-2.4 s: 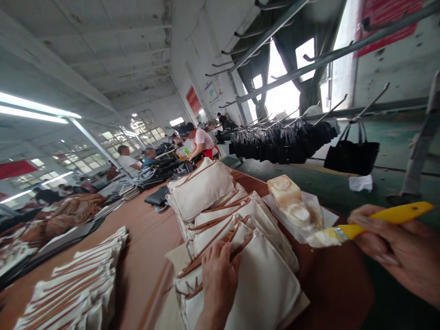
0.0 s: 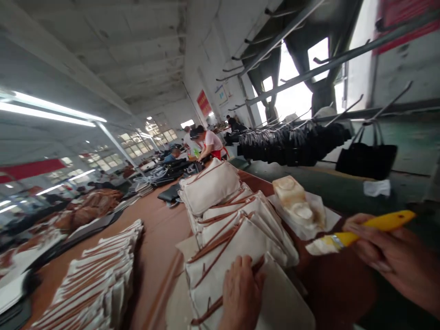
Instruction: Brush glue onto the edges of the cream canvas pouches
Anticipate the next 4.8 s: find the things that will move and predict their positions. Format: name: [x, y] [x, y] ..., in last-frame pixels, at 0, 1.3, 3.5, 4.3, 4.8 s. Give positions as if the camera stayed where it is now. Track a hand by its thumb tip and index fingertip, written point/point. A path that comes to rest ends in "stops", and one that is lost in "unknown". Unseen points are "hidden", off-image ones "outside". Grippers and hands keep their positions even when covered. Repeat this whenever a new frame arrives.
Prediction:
yellow-handled glue brush: [357, 234] [298, 244] [317, 205] [342, 220] [360, 216]
cream canvas pouch with brown trim: [265, 307] [275, 312] [247, 288] [246, 317] [249, 323]
left hand: [258, 277]/[256, 267] [276, 284]/[277, 289] [221, 273]/[220, 282] [239, 300]/[248, 293] [255, 302]/[262, 295]
right hand: [354, 225]/[353, 233] [294, 235]/[298, 244] [313, 207]/[311, 209] [332, 219]/[331, 218] [351, 211]/[348, 213]

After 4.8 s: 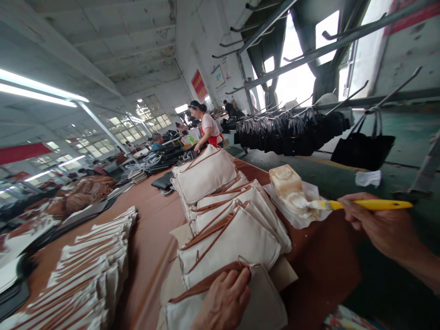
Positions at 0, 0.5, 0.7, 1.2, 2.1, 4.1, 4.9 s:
yellow-handled glue brush: [354, 205] [351, 203] [328, 214] [279, 240] [293, 249] [305, 219] [331, 212]
cream canvas pouch with brown trim: [237, 305] [242, 302] [241, 300] [250, 304] [233, 327] hidden hidden
cream canvas pouch with brown trim: [230, 246] [230, 246] [230, 246] [230, 246] [230, 246] [230, 246] [247, 242]
left hand: [245, 287]/[251, 279] [241, 266]/[241, 263] [242, 263]/[243, 262] [252, 270]/[253, 278] [267, 304]/[272, 302] [166, 270]/[166, 264] [229, 248]/[229, 251]
right hand: [347, 201]/[342, 202] [343, 197]/[344, 206] [325, 206]/[330, 215] [274, 235]/[278, 243] [284, 243]/[292, 252] [301, 207]/[311, 226] [327, 200]/[337, 218]

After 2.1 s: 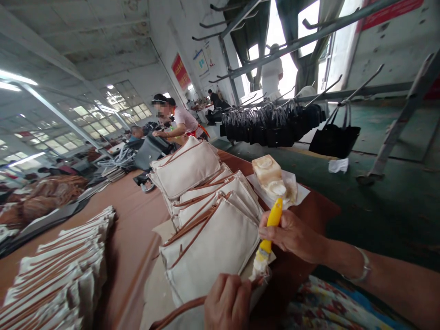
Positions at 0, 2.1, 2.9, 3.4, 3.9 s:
yellow-handled glue brush: [269, 236] [280, 207] [304, 198] [282, 200] [258, 198]
cream canvas pouch with brown trim: [212, 247] [212, 247] [220, 236] [222, 246] [246, 253]
left hand: [247, 288]/[251, 286] [145, 272]/[145, 265] [210, 241]/[210, 244] [221, 220]/[222, 225] [241, 237]/[241, 238]
right hand: [260, 231]/[268, 238] [277, 195]/[285, 212] [300, 187]/[308, 203] [280, 190]/[282, 199] [253, 193]/[258, 200]

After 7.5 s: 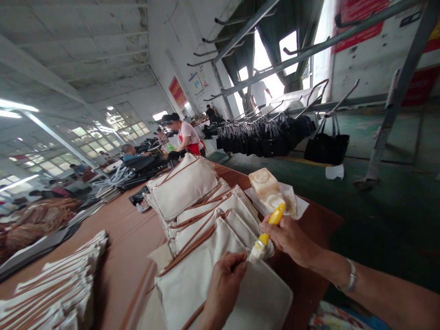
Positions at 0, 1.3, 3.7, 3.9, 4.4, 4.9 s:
yellow-handled glue brush: [267, 234] [273, 249] [265, 223] [278, 215] [280, 216] [273, 221]
cream canvas pouch with brown trim: [249, 301] outside hidden hidden hidden hidden
cream canvas pouch with brown trim: [197, 266] [197, 266] [197, 266] [200, 268] [213, 260] [212, 268]
left hand: [247, 265]/[252, 260] [261, 293]/[255, 297] [127, 309]/[134, 294] [204, 249]/[206, 238] [212, 235]/[213, 236] [210, 244]/[213, 246]
right hand: [260, 224]/[265, 232] [267, 238]/[274, 244] [263, 211]/[278, 233] [276, 203]/[288, 222] [278, 206]/[279, 214] [272, 211]/[273, 220]

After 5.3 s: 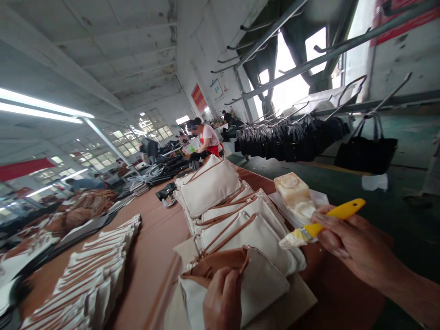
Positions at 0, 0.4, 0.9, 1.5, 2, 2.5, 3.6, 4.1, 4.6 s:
yellow-handled glue brush: [321, 225] [336, 226] [336, 232] [311, 230] [298, 227] [311, 225] [344, 280] [329, 197] [322, 212]
cream canvas pouch with brown trim: [241, 289] [240, 295] [246, 293] [253, 286] [269, 295] [276, 308] [276, 308] [264, 294] [253, 282]
left hand: [236, 278]/[238, 276] [249, 288]/[257, 275] [238, 275]/[243, 269] [252, 247]/[254, 247] [265, 261]/[266, 265] [278, 285]/[279, 285] [273, 292]/[275, 298] unknown
right hand: [317, 216]/[320, 226] [332, 216]/[339, 230] [333, 221]/[341, 235] [308, 221]/[310, 230] [289, 226]/[290, 232] [303, 220]/[305, 228] [338, 280]/[340, 292] [323, 196]/[322, 202] [317, 213]/[315, 217]

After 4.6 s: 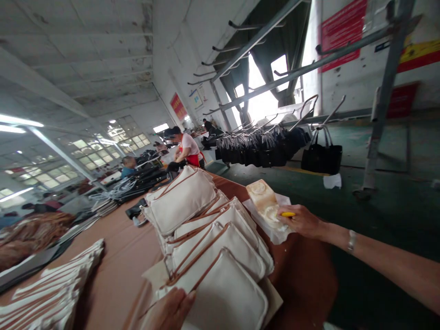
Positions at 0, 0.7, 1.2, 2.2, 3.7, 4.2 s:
yellow-handled glue brush: [283, 215] [272, 226] [261, 240] [256, 247] hidden hidden
cream canvas pouch with brown trim: [220, 298] [225, 308] [226, 313] [236, 323] outside outside
left hand: [197, 289]/[189, 315] [223, 265]/[222, 266] [223, 279]/[221, 281] [236, 288]/[236, 288] outside outside
right hand: [279, 217]/[279, 221] [270, 219]/[273, 224] [262, 230]/[266, 236] [250, 245]/[254, 251] unknown

